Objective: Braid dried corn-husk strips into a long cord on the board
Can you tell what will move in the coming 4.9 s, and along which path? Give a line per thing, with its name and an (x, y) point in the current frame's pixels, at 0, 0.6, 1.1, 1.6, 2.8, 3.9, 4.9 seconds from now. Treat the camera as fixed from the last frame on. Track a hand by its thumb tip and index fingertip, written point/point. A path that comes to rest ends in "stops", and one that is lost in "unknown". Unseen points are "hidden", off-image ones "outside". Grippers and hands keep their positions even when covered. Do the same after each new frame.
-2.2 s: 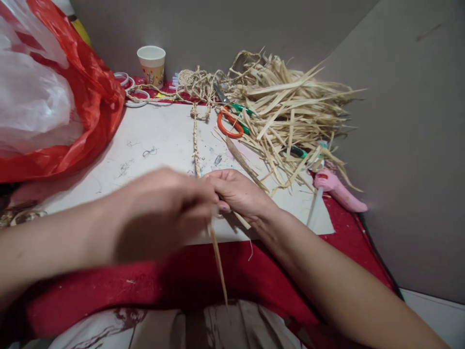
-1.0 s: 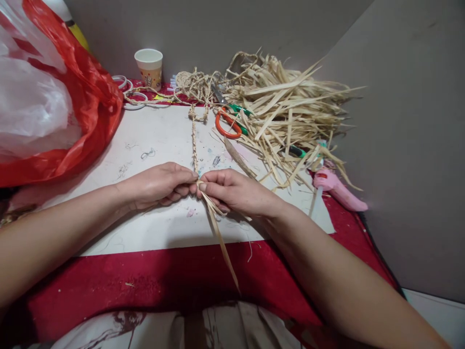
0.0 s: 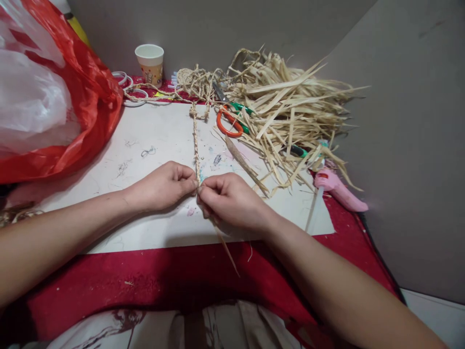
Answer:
left hand: (202, 185)/(192, 197) (200, 190)/(194, 196) (201, 187)/(194, 193) (201, 189)/(197, 196) (202, 202)/(192, 207) (198, 186)/(199, 199) (198, 188)/(193, 200)
right hand: (203, 193)/(207, 208) (199, 208)/(200, 212) (200, 175)/(203, 189) (198, 184)/(211, 198) (195, 188)/(217, 199) (193, 189)/(199, 200) (193, 201)/(192, 212)

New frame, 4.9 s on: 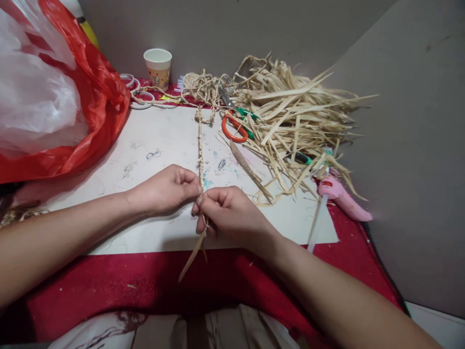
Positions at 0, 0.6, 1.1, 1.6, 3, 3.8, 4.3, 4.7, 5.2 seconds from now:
narrow corn-husk strip: hidden hidden hidden hidden (335, 91) (254, 235) (251, 248) (255, 258) (248, 248)
left hand: (204, 193)/(199, 204) (206, 195)/(200, 199) (205, 193)/(199, 197) (206, 196)/(203, 197) (206, 194)/(197, 199) (209, 194)/(203, 198) stops
right hand: (199, 205)/(197, 216) (198, 220)/(202, 228) (220, 191)/(227, 211) (211, 204)/(217, 213) (321, 94)/(331, 94) (222, 209)/(226, 215) (221, 221)/(234, 230) (225, 222)/(235, 230) (222, 210)/(231, 223)

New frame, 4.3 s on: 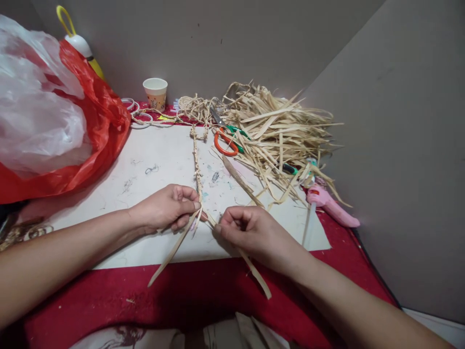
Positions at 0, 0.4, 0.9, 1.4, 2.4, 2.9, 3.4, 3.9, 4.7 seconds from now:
narrow corn-husk strip: (244, 257) (249, 267) (243, 257) (245, 262) (228, 249) (227, 247) (206, 251) (212, 250) (217, 252)
left hand: (204, 207)/(202, 212) (205, 206)/(200, 210) (206, 206)/(202, 210) (206, 206)/(203, 211) (207, 206)/(204, 215) (208, 207)/(202, 212) (200, 209)/(195, 218) (194, 230)/(196, 238) (202, 194)/(197, 195)
right hand: (215, 232)/(228, 240) (220, 233)/(230, 241) (217, 221)/(225, 234) (210, 214)/(216, 219) (204, 213)/(204, 218) (202, 208)/(210, 218) (205, 211)/(216, 222) (203, 209)/(218, 223) (201, 205)/(203, 217)

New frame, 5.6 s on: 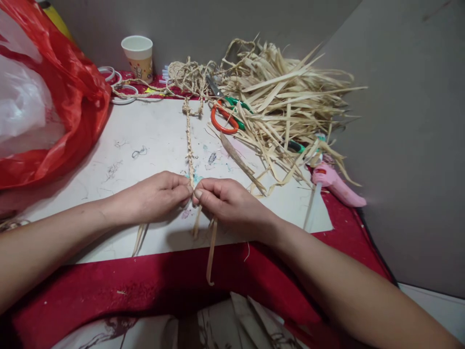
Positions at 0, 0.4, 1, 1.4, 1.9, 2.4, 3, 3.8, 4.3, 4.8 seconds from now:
narrow corn-husk strip: (213, 240) (221, 240) (229, 231) (212, 254) (212, 265) (181, 244) (183, 245) hidden hidden hidden
left hand: (195, 192)/(187, 208) (197, 194)/(186, 208) (194, 197)/(186, 210) (194, 196)/(186, 211) (196, 198)/(188, 211) (204, 194)/(196, 209) (195, 197)/(197, 214) (183, 216)/(190, 209) (192, 222)/(199, 206) (204, 210)/(190, 233)
right hand: (197, 194)/(196, 206) (195, 198)/(206, 210) (200, 194)/(207, 204) (193, 200)/(200, 218) (197, 212)/(197, 217) (198, 188)/(203, 203) (197, 197)/(216, 208) (196, 198)/(216, 215) (194, 198)/(213, 213) (193, 195)/(200, 211)

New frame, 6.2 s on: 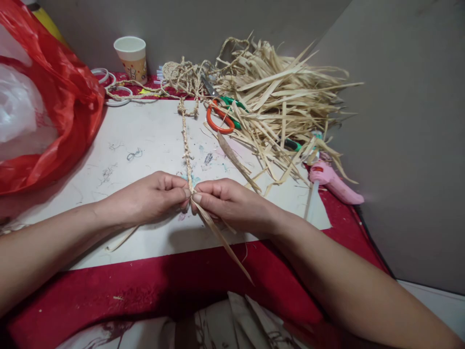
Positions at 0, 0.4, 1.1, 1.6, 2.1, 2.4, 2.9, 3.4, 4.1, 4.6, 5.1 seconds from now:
long wide corn-husk strip: hidden hidden hidden hidden hidden hidden hidden (286, 66) (356, 18) (232, 265) (233, 283)
left hand: (197, 194)/(193, 214) (192, 200)/(185, 215) (190, 201)/(179, 216) (192, 202)/(184, 215) (195, 201)/(186, 209) (193, 200)/(187, 210) (190, 201)/(186, 211) (195, 201)/(190, 213) (192, 200)/(186, 211) (196, 198)/(184, 211) (196, 199)/(192, 212)
right hand: (195, 198)/(199, 214) (198, 201)/(210, 213) (197, 209)/(199, 220) (200, 216)/(198, 221) (217, 170)/(225, 199) (262, 133)/(255, 156) (294, 77)/(293, 81) (282, 65)/(284, 70) (357, 9)/(371, 11) (206, 217)/(221, 236) (201, 224)/(209, 240)

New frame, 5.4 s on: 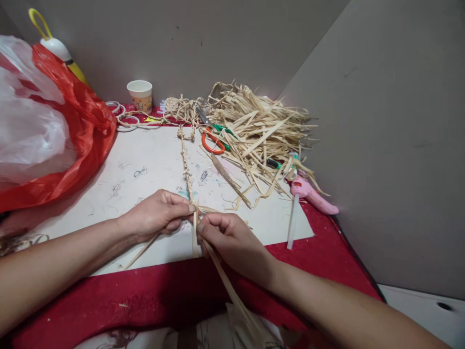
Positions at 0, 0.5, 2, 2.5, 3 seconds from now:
braided corn-husk cord: (187, 174) (188, 172) (188, 181) (186, 183) (184, 178)
long wide corn-husk strip: (225, 279) (210, 282) (194, 267) (176, 275) (175, 273)
right hand: (197, 225)/(205, 243) (194, 224)/(201, 247) (195, 218)/(200, 222) (193, 218)/(204, 225) (192, 216)/(198, 221)

